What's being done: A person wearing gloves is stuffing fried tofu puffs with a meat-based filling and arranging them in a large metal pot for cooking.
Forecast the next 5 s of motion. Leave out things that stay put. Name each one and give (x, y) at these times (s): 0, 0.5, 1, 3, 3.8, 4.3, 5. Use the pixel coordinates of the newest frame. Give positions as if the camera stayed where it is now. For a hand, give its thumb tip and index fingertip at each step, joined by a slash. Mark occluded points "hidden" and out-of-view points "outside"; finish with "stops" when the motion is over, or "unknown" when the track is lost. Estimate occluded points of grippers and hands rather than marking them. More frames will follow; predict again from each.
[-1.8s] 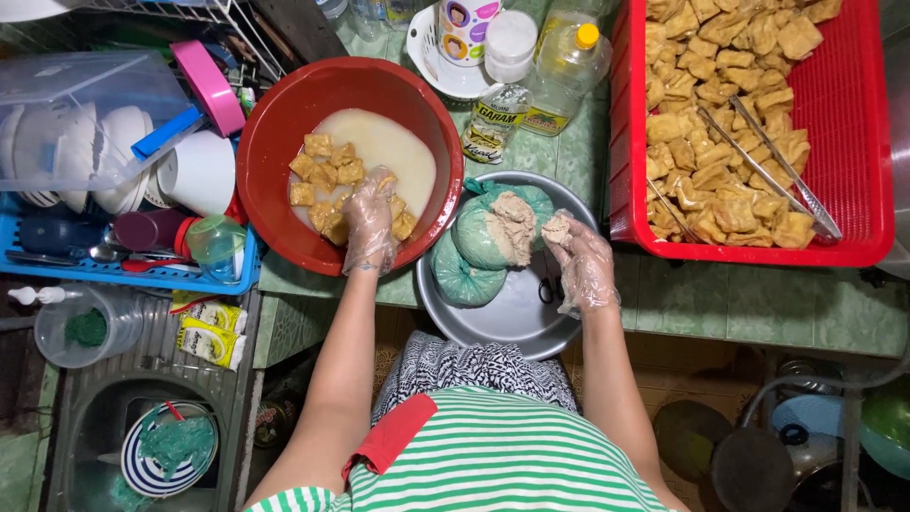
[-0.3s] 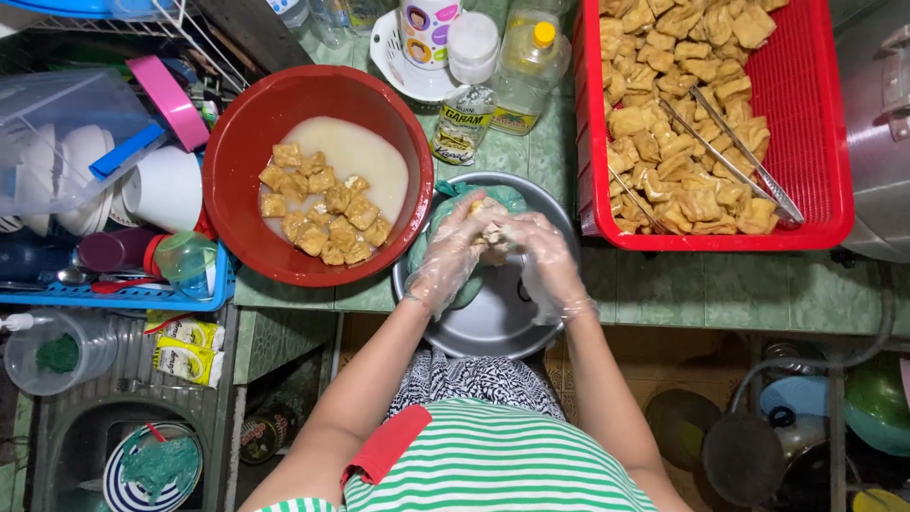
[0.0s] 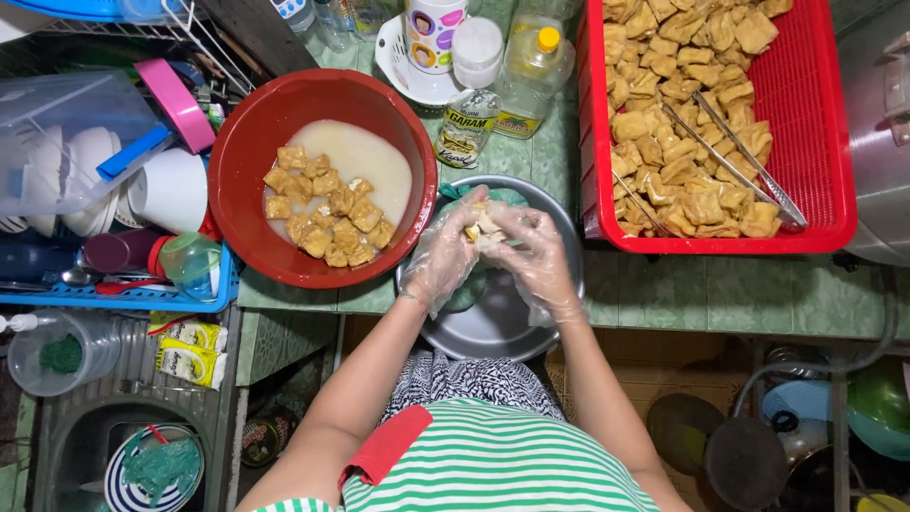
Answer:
fried tofu puff: (479, 228) (504, 221) (505, 238) outside hidden hidden hidden
left hand: (478, 210)/(482, 185) (509, 214)/(511, 192) (513, 215)/(508, 202) (496, 220)/(493, 218) (344, 233)/(348, 228) (318, 233)/(315, 225) (370, 204)/(365, 194)
right hand: (487, 251)/(498, 218) (502, 235)/(507, 224) (511, 234)/(528, 212) outside (700, 254)/(694, 250) (494, 259)/(501, 256) (486, 249)/(495, 247)

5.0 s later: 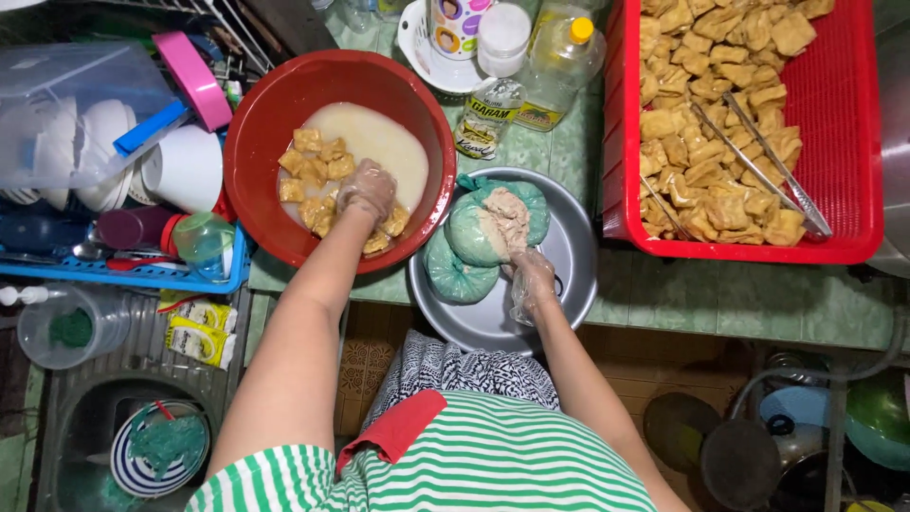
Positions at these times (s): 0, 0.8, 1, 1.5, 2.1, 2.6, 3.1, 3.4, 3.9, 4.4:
fried tofu puff: hidden hidden (386, 156) (380, 148) (363, 196) (398, 190) (391, 198) (393, 196) (478, 206) (493, 212)
lump of pale meat filling: hidden hidden hidden hidden (535, 254) (544, 259) (526, 245) (527, 245) (545, 227) (505, 216)
left hand: (392, 194)/(387, 184) (397, 164)/(400, 168) (390, 157)/(391, 166) (377, 131)/(382, 137) (347, 192)/(359, 177) (396, 181)/(390, 176) (390, 194)/(388, 185) (396, 194)/(394, 185) (462, 198)/(472, 190) (516, 226)/(499, 199)
right hand: (509, 248)/(518, 246) (516, 242)/(522, 242) (514, 242)/(519, 241) (515, 249)/(521, 243) (532, 261)/(536, 251) (551, 242)/(550, 245) (519, 245)/(526, 244) (520, 248)/(527, 245) (544, 237)/(549, 216) (521, 232)/(531, 228)

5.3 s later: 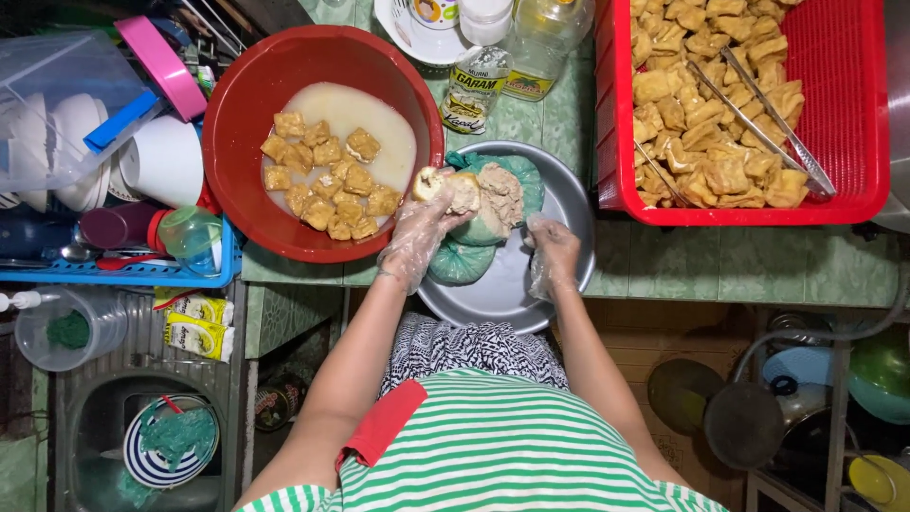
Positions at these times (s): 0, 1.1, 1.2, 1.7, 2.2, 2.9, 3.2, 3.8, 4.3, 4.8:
fried tofu puff: (444, 188) (509, 216) (512, 223) (610, 242) outside outside hidden hidden hidden hidden
left hand: (459, 190)/(436, 177) (486, 219)/(481, 192) (478, 214)/(480, 194) (465, 215)/(494, 202) (503, 221)/(501, 216) (480, 235)/(479, 229) (442, 218)/(443, 220) (312, 208)/(297, 194) (353, 147)/(348, 109) (386, 168)/(377, 164)
right hand: (537, 224)/(539, 225) (496, 243)/(520, 201) (492, 248)/(511, 208) (616, 248)/(597, 207) outside outside outside (684, 213)/(683, 209) (524, 233)/(526, 230) (484, 192)/(492, 180)

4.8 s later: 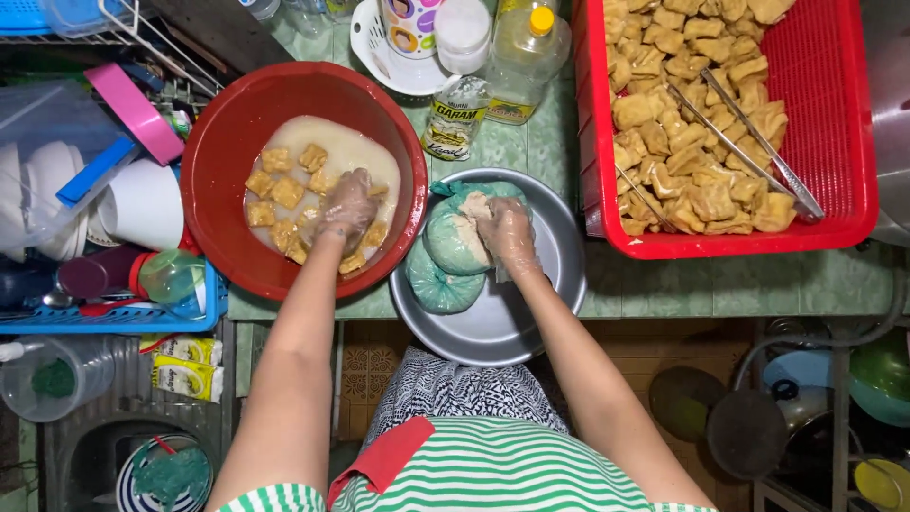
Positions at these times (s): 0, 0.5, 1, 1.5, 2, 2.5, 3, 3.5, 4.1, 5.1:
fried tofu puff: hidden (337, 193) (332, 168) (329, 205) (333, 216) (344, 220) (332, 214) (329, 204) (355, 215) (467, 231)
lump of pale meat filling: hidden hidden hidden (524, 233) (498, 209) (484, 210) (498, 223) (536, 233) (543, 232) (483, 232)
left hand: (381, 202)/(371, 197) (342, 186)/(331, 179) (336, 163)/(340, 163) (338, 195)/(309, 182) (337, 207)/(315, 199) (374, 218)/(339, 206) (355, 215)/(328, 200) (327, 195)/(323, 199) (350, 217)/(343, 189) (462, 228)/(466, 193)
right hand: (480, 219)/(488, 207) (497, 225)/(490, 207) (504, 225)/(504, 210) (532, 228)/(538, 218) (498, 217)/(503, 197) (485, 225)/(488, 207) (505, 240)/(491, 219) (539, 227)/(537, 216) (549, 242)/(545, 214) (484, 238)/(489, 206)

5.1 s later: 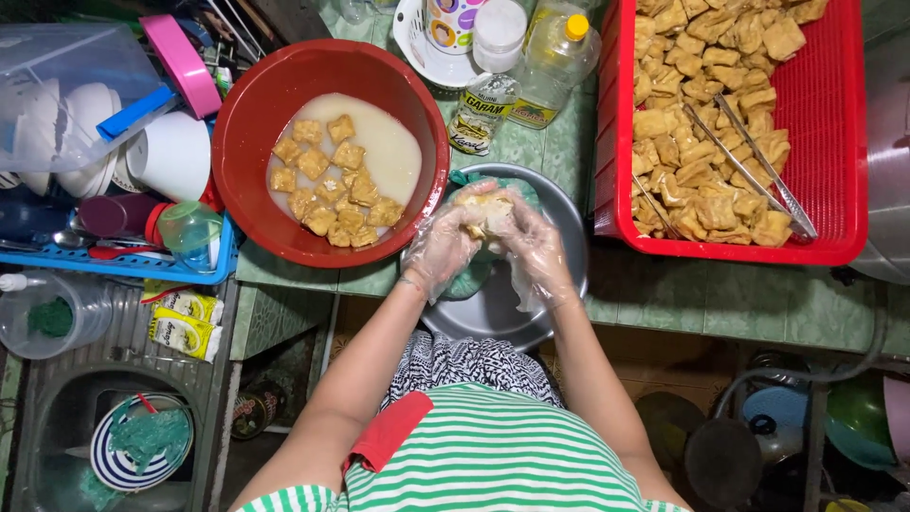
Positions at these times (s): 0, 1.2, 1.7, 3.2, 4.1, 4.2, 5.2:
fried tofu puff: (483, 215) (502, 255) outside outside hidden hidden hidden
left hand: (481, 210)/(488, 179) (466, 214)/(479, 210) (477, 208)/(474, 204) (456, 230)/(458, 227) (383, 221)/(383, 228) (370, 213)/(368, 216) (367, 191)/(354, 164)
right hand: (500, 223)/(507, 195) (513, 253)/(498, 225) outside outside outside outside/(907, 202) (488, 226)/(502, 221)

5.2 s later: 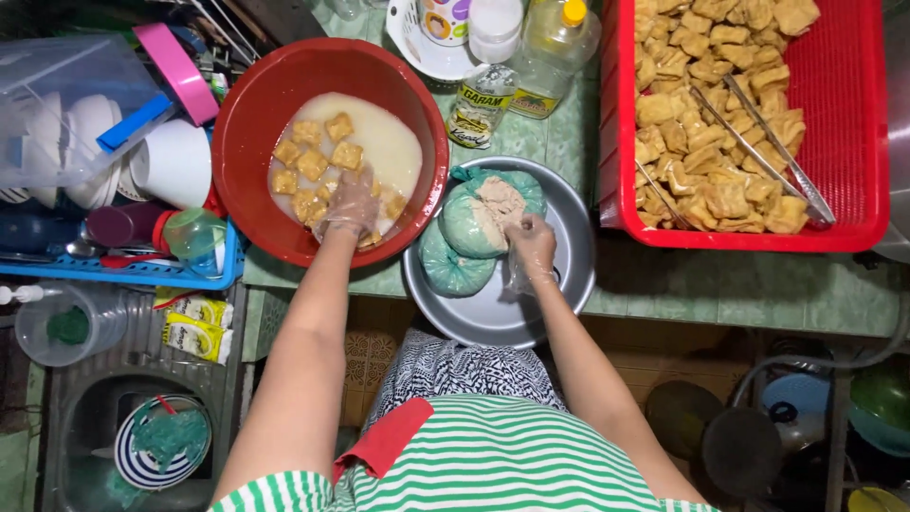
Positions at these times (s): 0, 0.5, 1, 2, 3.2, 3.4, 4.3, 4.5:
fried tofu puff: hidden hidden hidden (378, 182) (373, 181) (374, 176) (527, 210) (527, 203)
lump of pale meat filling: hidden hidden hidden hidden (519, 236) (520, 237) (540, 221) (523, 213)
left hand: (381, 196)/(367, 170) (379, 173)/(383, 139) (403, 154)/(407, 169) (367, 176)/(365, 156) (380, 186)/(356, 163) (384, 181)/(361, 160) (518, 208)/(518, 191) (524, 207)/(516, 183)
right hand: (504, 227)/(517, 221) (507, 231)/(521, 221) (504, 233)/(516, 221) (526, 237)/(529, 229) (513, 240)/(520, 233) (518, 244)/(523, 234) (542, 230)/(540, 204) (535, 220)/(531, 202)

